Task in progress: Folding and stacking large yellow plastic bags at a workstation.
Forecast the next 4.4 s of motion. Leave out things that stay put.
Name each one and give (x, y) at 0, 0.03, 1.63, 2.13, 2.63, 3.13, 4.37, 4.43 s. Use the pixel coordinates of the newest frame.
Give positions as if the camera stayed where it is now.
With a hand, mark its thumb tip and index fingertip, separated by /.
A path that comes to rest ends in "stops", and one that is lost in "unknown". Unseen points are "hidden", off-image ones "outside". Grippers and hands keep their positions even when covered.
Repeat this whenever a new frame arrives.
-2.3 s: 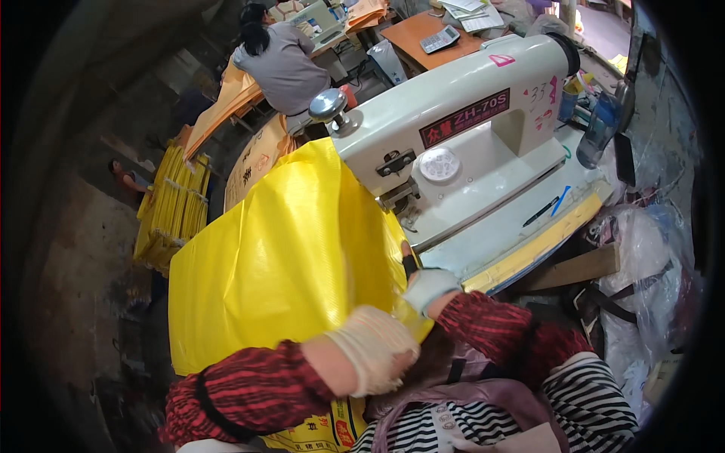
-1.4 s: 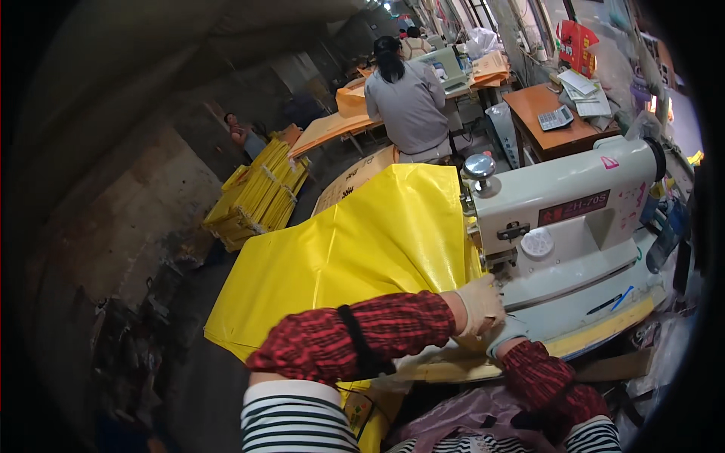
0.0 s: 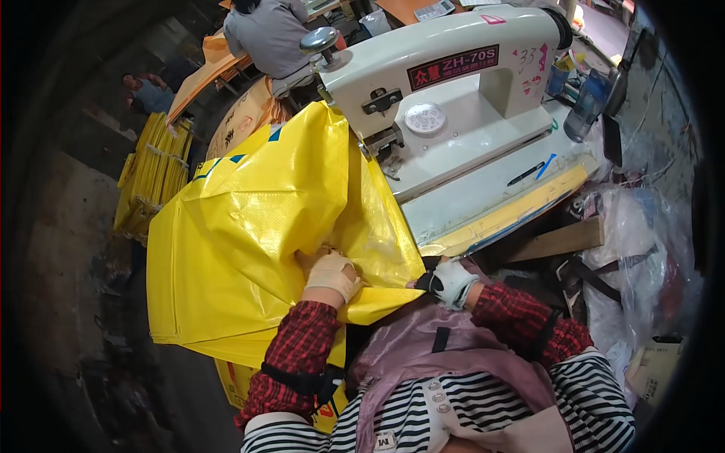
yellow printed woven bag with clear liner: (292, 215) (294, 213) (297, 210) (286, 206) (270, 164) (231, 174) (267, 149) (262, 159)
left hand: (359, 279)/(348, 263) (357, 282)/(345, 267) (420, 273)/(411, 261) (420, 320)/(415, 318) (364, 223)/(358, 224) (226, 245)/(221, 210) (269, 276)/(271, 271) (269, 279)/(271, 273)
right hand: (423, 284)/(420, 284) (424, 283)/(421, 283) (427, 251)/(420, 242) (405, 255)/(412, 247) (390, 223)/(394, 228) (351, 221)/(295, 111) (338, 128)/(350, 103) (330, 133)/(345, 118)

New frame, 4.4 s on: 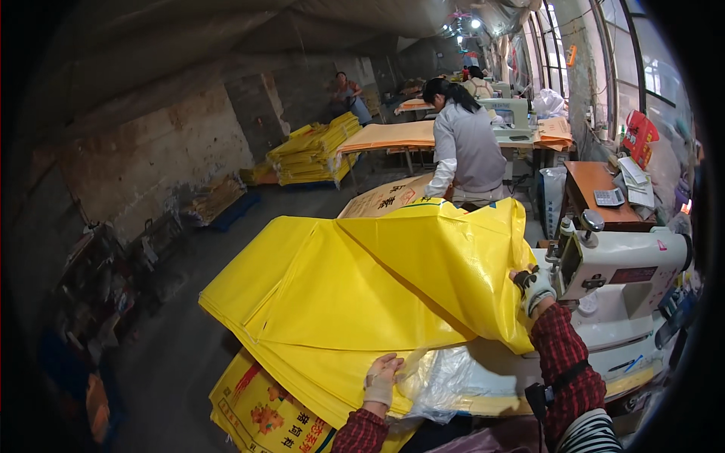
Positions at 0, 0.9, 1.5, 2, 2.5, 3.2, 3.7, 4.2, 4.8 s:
yellow printed woven bag with clear liner: (451, 258) (460, 311) (434, 306) (365, 328) (355, 345) (368, 340) (391, 353) (377, 354) (379, 357)
left hand: (394, 360)/(394, 355) (368, 346)/(385, 350) (358, 201)/(361, 200) (271, 349)/(274, 343) (253, 381)/(244, 377) (435, 337)/(422, 317) (296, 407)/(292, 402) outside outside
right hand: (516, 274)/(527, 266) (507, 409)/(499, 394) (508, 419)/(503, 408) (478, 427)/(472, 418) (499, 374)/(500, 366) (521, 352)/(515, 342) (542, 383)/(551, 370) (536, 378)/(543, 375) (532, 385)/(540, 378)

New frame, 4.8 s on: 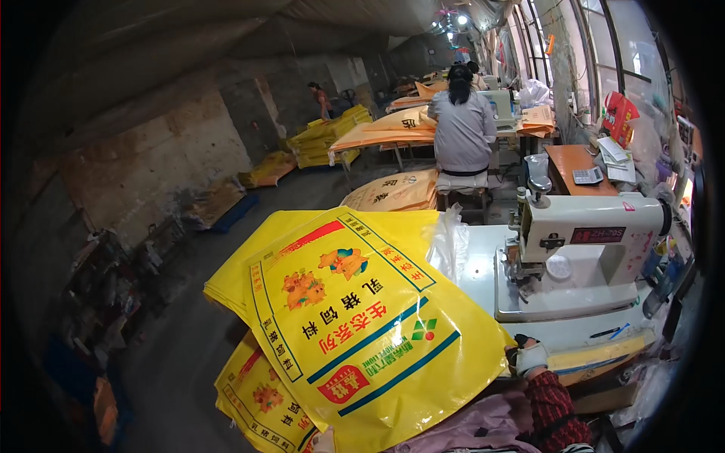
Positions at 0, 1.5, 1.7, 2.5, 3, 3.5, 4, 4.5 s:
yellow printed woven bag with clear liner: (365, 326) (369, 324) (385, 327) (365, 325) (368, 329) (360, 329) (303, 374) (279, 420)
left hand: (329, 436)/(331, 434) (337, 433)/(343, 437) (350, 439)/(348, 431) (311, 424)/(316, 429) (330, 441)/(335, 439) (300, 438)/(307, 438) outside outside
right hand: (510, 349)/(517, 342) (512, 348)/(518, 353) (520, 351)/(525, 356) (512, 346)/(517, 349) (511, 346)/(517, 348) (501, 349)/(508, 354) (423, 407)/(425, 404) (388, 407)/(392, 405)

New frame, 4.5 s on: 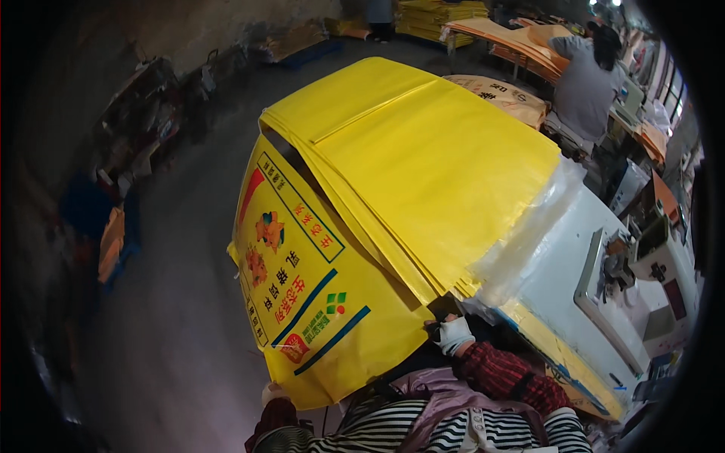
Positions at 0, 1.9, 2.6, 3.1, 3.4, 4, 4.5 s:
yellow printed woven bag with clear liner: (306, 289) (322, 250) stops
left hand: (283, 379)/(283, 381) (502, 220)/(502, 205) (536, 245)/(535, 230) (525, 224)/(524, 228) (490, 179)/(491, 189) (484, 249)/(473, 247) (422, 159)/(421, 154)
right hand: (432, 327)/(436, 325) (500, 345)/(488, 337) (555, 262)/(555, 254) (541, 231)/(546, 245) (542, 256)/(544, 253) (416, 333)/(418, 328) (557, 217)/(563, 215)

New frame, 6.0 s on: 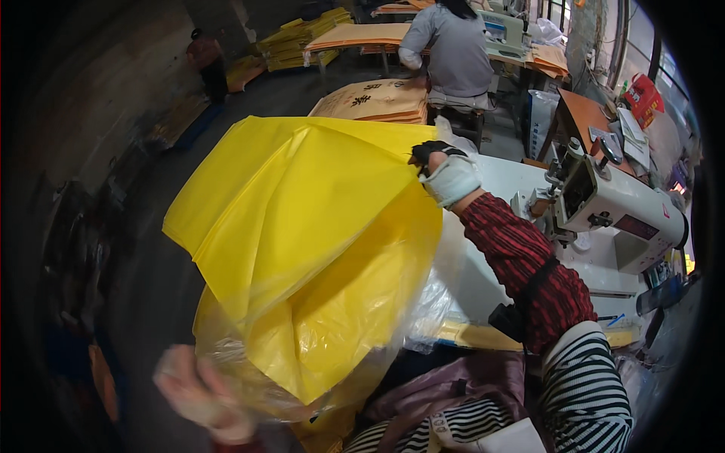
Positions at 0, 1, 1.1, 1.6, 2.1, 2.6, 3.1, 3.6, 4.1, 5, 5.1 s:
yellow printed woven bag with clear liner: (317, 255) (290, 345) (296, 332) (302, 346) (345, 331) (446, 265) (433, 280) (443, 214) (434, 262) (474, 276) (480, 263)
left hand: (239, 382)/(225, 371) (198, 452)/(204, 413) (214, 406)/(213, 389) (171, 420)/(184, 397) (155, 341)/(165, 329) (483, 154)/(463, 144) (471, 213)/(466, 202) (432, 246)/(426, 240) (503, 346)/(497, 323) (494, 419)/(486, 415) (501, 388)/(491, 385)
right hand: (410, 170)/(407, 160) (462, 318)/(456, 309) (468, 320)/(461, 311) (470, 331)/(460, 325) (478, 345)/(477, 337) (489, 376)/(484, 367) (513, 395)/(513, 380) (504, 316)/(504, 316) (506, 308)/(519, 273) (490, 338)/(496, 311) (495, 329)/(496, 321)

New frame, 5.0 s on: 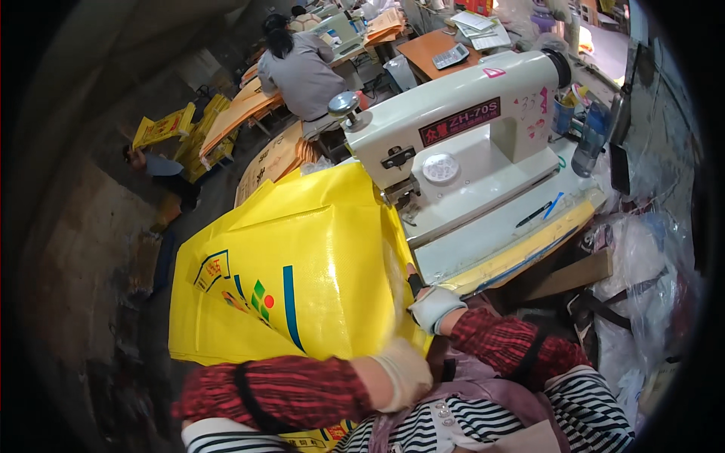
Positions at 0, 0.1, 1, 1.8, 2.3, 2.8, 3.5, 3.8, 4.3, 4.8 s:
yellow printed woven bag with clear liner: (312, 277) (308, 266) (290, 270) (277, 255) (319, 265) (324, 237) (318, 251) stops
left hand: (408, 388)/(401, 385) (379, 358)/(371, 358) (435, 368)/(424, 359) (376, 341)/(371, 328) (434, 364)/(436, 349) (382, 348)/(376, 340) (378, 307)/(373, 290) (388, 327)/(382, 308) (408, 297)/(400, 298) (436, 316)/(432, 310)
right hand: (408, 309)/(408, 282) (408, 300)/(414, 291) (403, 273)/(404, 264) (407, 280)/(413, 274) (414, 300)/(421, 258) (406, 275)/(411, 263) (431, 337)/(411, 326) (438, 336)/(418, 337) (435, 345)/(426, 343) (433, 311)/(429, 291)

